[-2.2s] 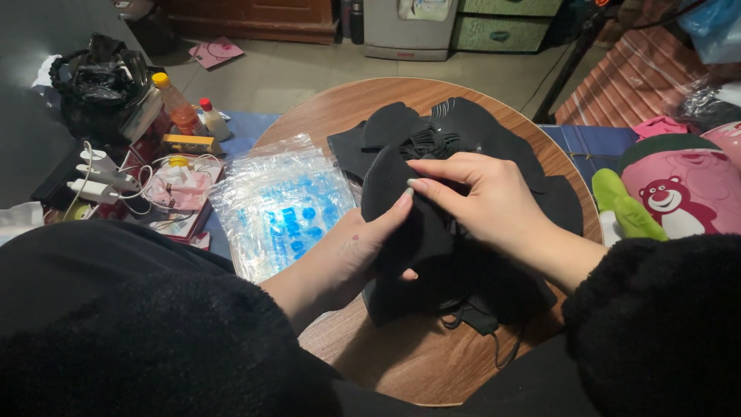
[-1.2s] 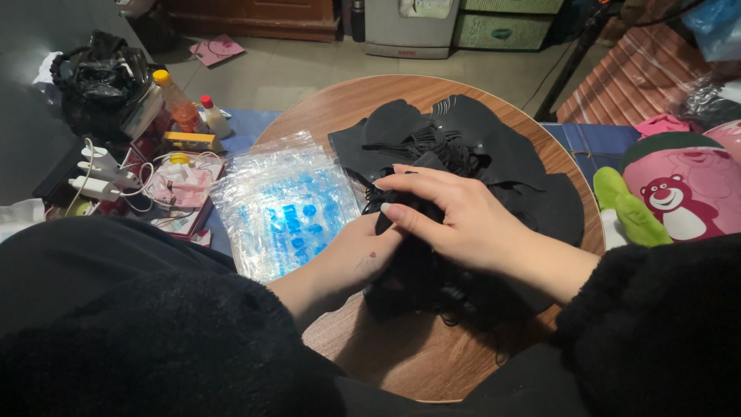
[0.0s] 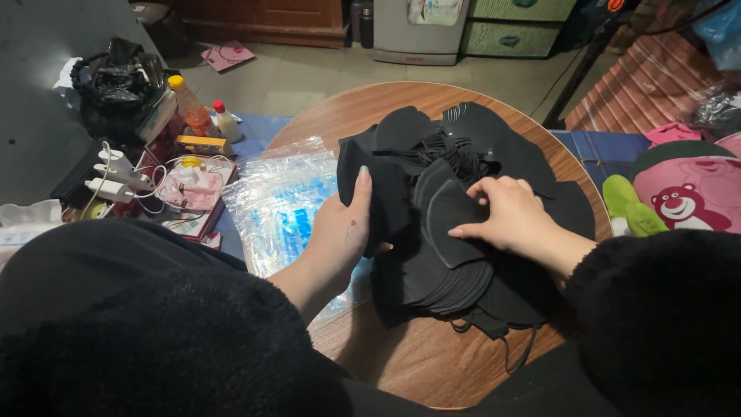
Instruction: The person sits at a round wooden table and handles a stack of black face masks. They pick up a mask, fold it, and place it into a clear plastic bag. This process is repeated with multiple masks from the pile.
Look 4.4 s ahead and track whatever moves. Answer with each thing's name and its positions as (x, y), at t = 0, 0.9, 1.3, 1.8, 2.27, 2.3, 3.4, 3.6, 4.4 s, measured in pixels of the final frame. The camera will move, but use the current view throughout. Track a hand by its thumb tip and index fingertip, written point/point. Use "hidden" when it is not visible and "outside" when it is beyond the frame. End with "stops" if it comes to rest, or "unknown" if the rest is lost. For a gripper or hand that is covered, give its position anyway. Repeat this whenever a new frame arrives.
bundle of black face masks: (373, 195) (380, 202) (410, 215) (417, 220) (417, 225) (417, 225) (401, 199) (373, 191) (372, 198)
black face mask: (454, 220) (432, 191) (421, 211) hidden hidden hidden hidden hidden hidden
black face mask: hidden hidden hidden hidden hidden hidden hidden (452, 219) (461, 198)
left hand: (366, 161)/(377, 195) (401, 165)/(412, 207) (425, 173)/(429, 206) (433, 194)/(435, 223) (440, 217)/(433, 244) (438, 218)/(433, 244) (390, 162)/(397, 199) (365, 158)/(377, 194) (372, 164)/(375, 200)
right hand: (457, 234)/(473, 197) (449, 175)/(455, 151) (437, 179)/(433, 159) (434, 189)/(424, 172) (408, 211)/(389, 182) (408, 212)/(389, 183) (442, 205)/(442, 193) (449, 217)/(458, 188) (481, 158)/(486, 159)

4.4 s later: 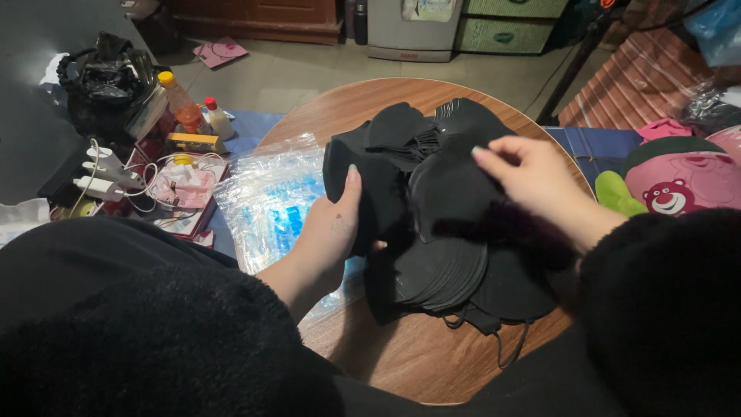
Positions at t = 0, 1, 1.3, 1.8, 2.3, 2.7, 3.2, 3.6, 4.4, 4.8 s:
bundle of black face masks: (364, 195) (409, 217) (413, 222) (413, 221) (398, 204) (371, 191) (368, 195) (367, 194) (381, 204) (402, 212)
black face mask: (454, 195) (415, 215) hidden hidden hidden hidden hidden hidden hidden hidden
black face mask: hidden hidden hidden hidden hidden (440, 200) (441, 201) (444, 202) (414, 202) (406, 211)
left hand: (363, 161)/(368, 197) (437, 193)/(429, 216) (431, 203)/(425, 227) (417, 214)/(413, 239) (387, 171)/(390, 215) (361, 161)/(370, 202) (361, 158)/(366, 199) (354, 157)/(360, 198) (398, 159)/(405, 200) (417, 180)/(424, 200)
right hand: (473, 155)/(478, 155) (422, 183)/(414, 158) (417, 188)/(413, 155) (396, 213)/(381, 179) (422, 215)/(414, 171) (443, 214)/(456, 176) (443, 220)/(458, 178) (444, 207)/(461, 190) (424, 182)/(420, 151) (416, 195)/(408, 164)

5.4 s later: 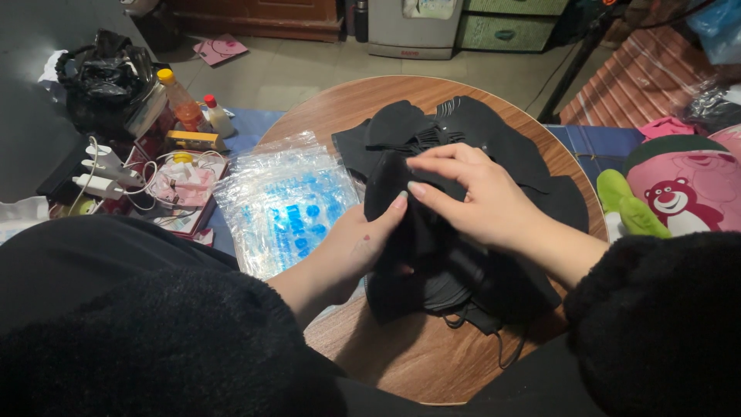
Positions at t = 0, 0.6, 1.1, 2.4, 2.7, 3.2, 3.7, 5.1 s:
bundle of black face masks: (408, 213) (404, 203) (405, 202) (405, 203) (405, 204) (404, 205) (398, 202) (347, 181)
left hand: (415, 189)/(418, 219) (403, 232)/(403, 207) (402, 232)/(406, 212) (397, 232)/(401, 216) (398, 234)/(401, 220) (397, 237)/(401, 223) (401, 225)/(399, 216) (340, 152)/(353, 179)
right hand: (416, 190)/(408, 163) (393, 194)/(401, 163) (396, 195)/(401, 160) (395, 197)/(399, 162) (395, 198)/(399, 163) (396, 197)/(399, 163) (417, 175)/(411, 159) (459, 148)/(461, 146)

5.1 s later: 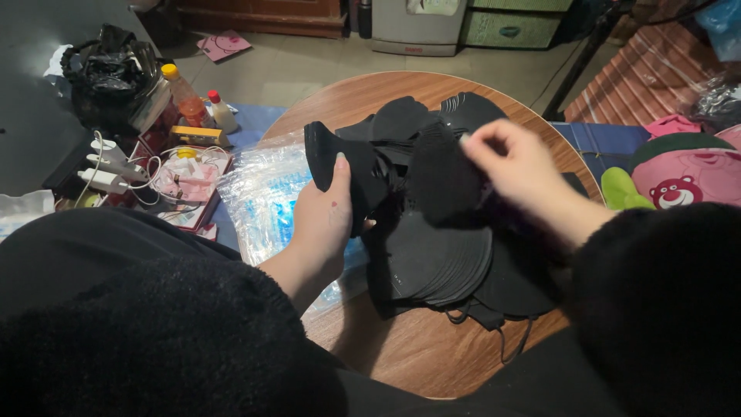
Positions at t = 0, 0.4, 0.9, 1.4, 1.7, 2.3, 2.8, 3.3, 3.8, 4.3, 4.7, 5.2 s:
bundle of black face masks: (351, 176) (375, 198) (405, 200) (409, 203) (413, 210) (404, 195) (423, 192) (431, 185) (429, 192) (425, 200) (414, 216) (419, 219)
black face mask: (447, 176) (420, 171) (410, 197) hidden hidden hidden hidden hidden hidden hidden hidden hidden
clear plastic bag with blue print: (287, 211) (287, 211) (287, 211) (287, 211) (287, 211) (287, 211) (287, 211) (307, 221) (325, 158) (395, 137) (383, 129) (404, 171)
left hand: (344, 148)/(357, 175) (372, 142)/(408, 184) (418, 165)/(427, 184) (420, 179)/(427, 202) (425, 215)/(418, 227) (399, 151)/(400, 200) (377, 136)/(396, 191) (271, 176)/(250, 191) (274, 100)/(280, 108) (321, 122)/(363, 140) (360, 155)/(370, 151) (385, 182)/(398, 160)
right hand: (463, 144)/(465, 142) (442, 134)/(453, 127) (417, 169)/(416, 139) (415, 181)/(413, 147) (394, 198)/(374, 159) (447, 215)/(438, 173) (433, 176)/(441, 196) (444, 168)/(443, 181) (438, 161)/(436, 188) (440, 177)/(440, 194) (432, 207)/(412, 194) (421, 206)/(414, 175)

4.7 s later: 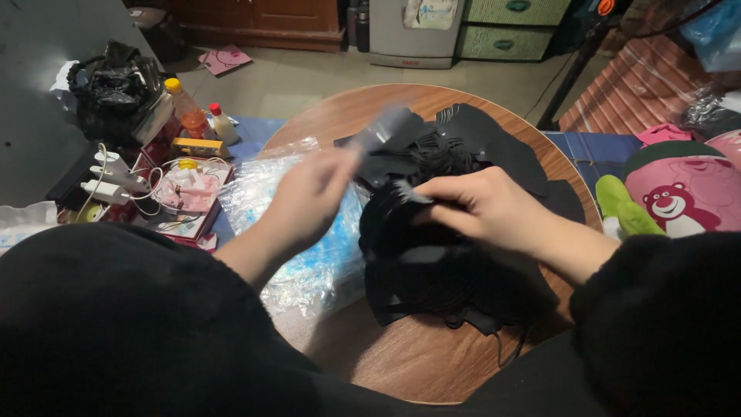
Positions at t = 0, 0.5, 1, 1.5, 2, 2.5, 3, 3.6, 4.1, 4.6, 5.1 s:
bundle of black face masks: (408, 220) (413, 223) (429, 206) (428, 211) (427, 220) (426, 217) (423, 222) (443, 179) (419, 216) (397, 172) hidden
clear plastic bag with blue print: (376, 137) (396, 176) (395, 141) (406, 166) (418, 195) (429, 209) (428, 216) (447, 164) (416, 204) (381, 163) hidden
left hand: (355, 162)/(366, 158) (380, 187)/(392, 166) (414, 205)/(421, 168) (414, 203)/(422, 170) (473, 247)/(491, 222) (362, 164)/(356, 167) (396, 184)/(388, 212) (393, 178)/(407, 192) (416, 218)/(404, 228) (382, 161)/(396, 182) (378, 195)/(383, 211)
right hand: (425, 211)/(405, 199) (414, 211)/(407, 181) (438, 158)/(435, 167) (421, 181)/(412, 181) (446, 189)/(421, 194) (418, 198)/(426, 189) (422, 206)/(422, 208) (457, 147)/(448, 146) (451, 154)/(445, 169) (435, 164)/(434, 172) outside

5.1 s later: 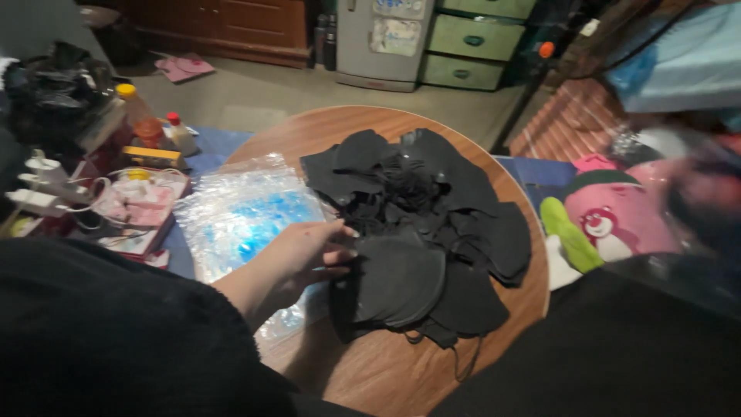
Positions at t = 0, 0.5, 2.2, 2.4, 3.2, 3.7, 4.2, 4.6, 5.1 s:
fanned stack of black face masks: (389, 280) (389, 280) (389, 280) (389, 280) (396, 284) (410, 256) (388, 235) (410, 257) (419, 270)
black face mask: hidden hidden hidden hidden hidden hidden hidden (405, 246) (421, 196)
left hand: (346, 221)/(351, 235) (355, 230)/(361, 240) (358, 234)/(367, 247) (359, 237)/(367, 247) (344, 235)/(346, 239) (405, 266)/(400, 238) (374, 202)/(368, 220) (411, 292)/(382, 316) (370, 223)/(371, 258)
right hand: (700, 28)/(654, 36) outside unknown

